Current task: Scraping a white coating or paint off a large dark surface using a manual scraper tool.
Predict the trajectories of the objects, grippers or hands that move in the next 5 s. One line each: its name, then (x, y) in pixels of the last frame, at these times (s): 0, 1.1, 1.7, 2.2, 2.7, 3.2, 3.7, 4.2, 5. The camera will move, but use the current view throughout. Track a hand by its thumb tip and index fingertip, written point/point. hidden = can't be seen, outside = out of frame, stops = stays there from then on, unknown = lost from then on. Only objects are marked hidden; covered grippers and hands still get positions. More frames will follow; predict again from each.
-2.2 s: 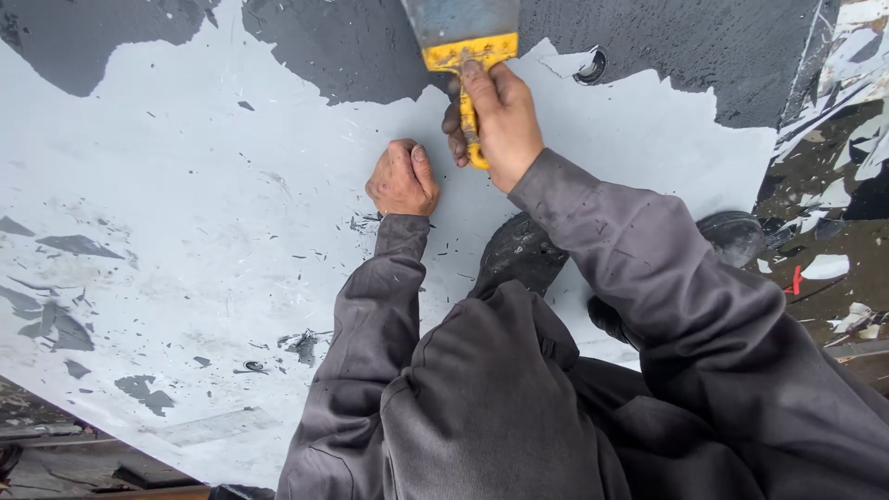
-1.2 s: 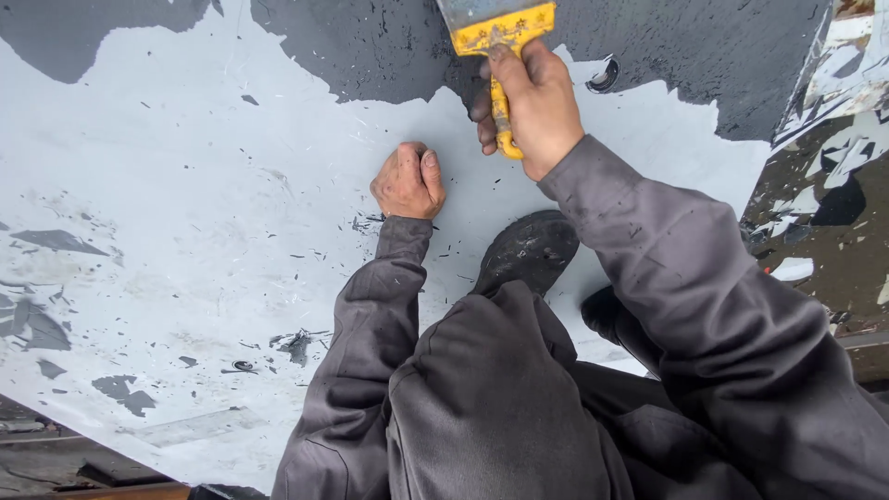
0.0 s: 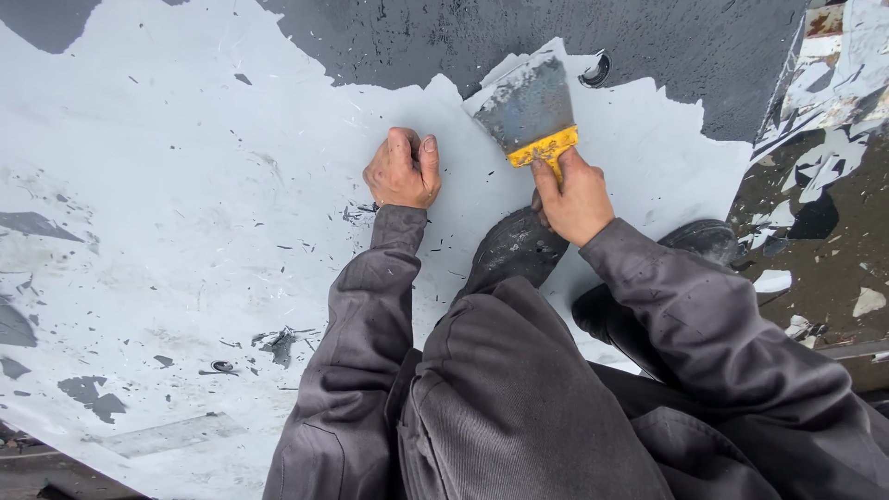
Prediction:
yellow-handled metal scraper: (540, 140) (490, 195) (492, 165) (489, 162) (461, 143) (483, 176) (421, 164) (420, 150) (408, 139)
left hand: (431, 134)/(416, 146) (468, 152)/(461, 148) (467, 107)/(469, 115) (464, 109)/(465, 116) (428, 93)/(424, 104) (446, 110)/(455, 110) (383, 120)/(391, 126) (383, 91)/(375, 106) (383, 80)/(385, 82)
right hand: (530, 164)/(537, 171) (503, 173)/(508, 166) (499, 126)/(508, 118) (499, 130)/(507, 122) (468, 112)/(477, 105) (480, 169)/(485, 148) (426, 182)/(426, 170) (419, 166)/(420, 156) (402, 155)/(405, 153)

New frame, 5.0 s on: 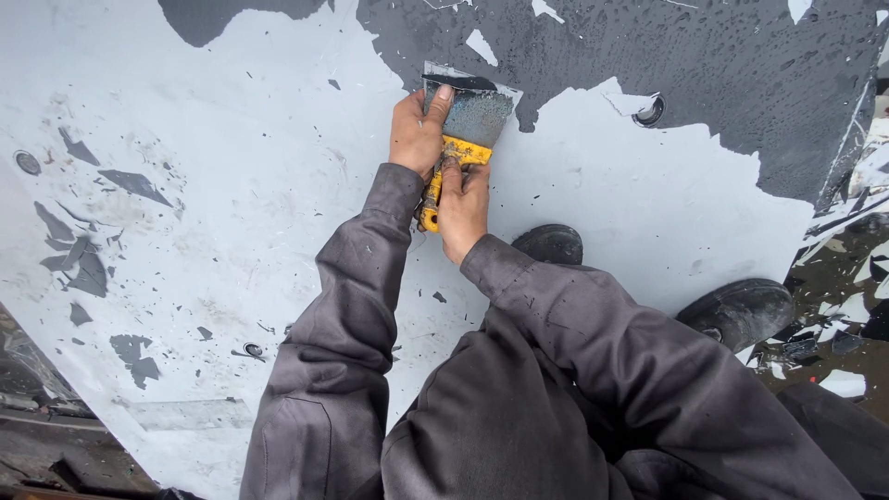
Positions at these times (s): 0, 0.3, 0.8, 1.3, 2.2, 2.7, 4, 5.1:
yellow-handled metal scraper: (461, 144) (625, 3) (632, 174) (611, 90) (593, 117) (583, 183) (597, 168) (598, 157)
left hand: (447, 89)/(449, 95) (429, 79)/(449, 90) (592, 156)/(593, 159) (583, 63)/(591, 74) (560, 97)/(566, 115) (567, 154)/(551, 170) (586, 141)/(587, 149) (589, 128)/(561, 145)
right hand: (454, 156)/(456, 157) (598, 38)/(598, 41) (617, 188)/(624, 181) (601, 106)/(613, 99) (591, 132)/(594, 131) (582, 189)/(574, 196) (606, 179)/(592, 191) (613, 167)/(597, 175)

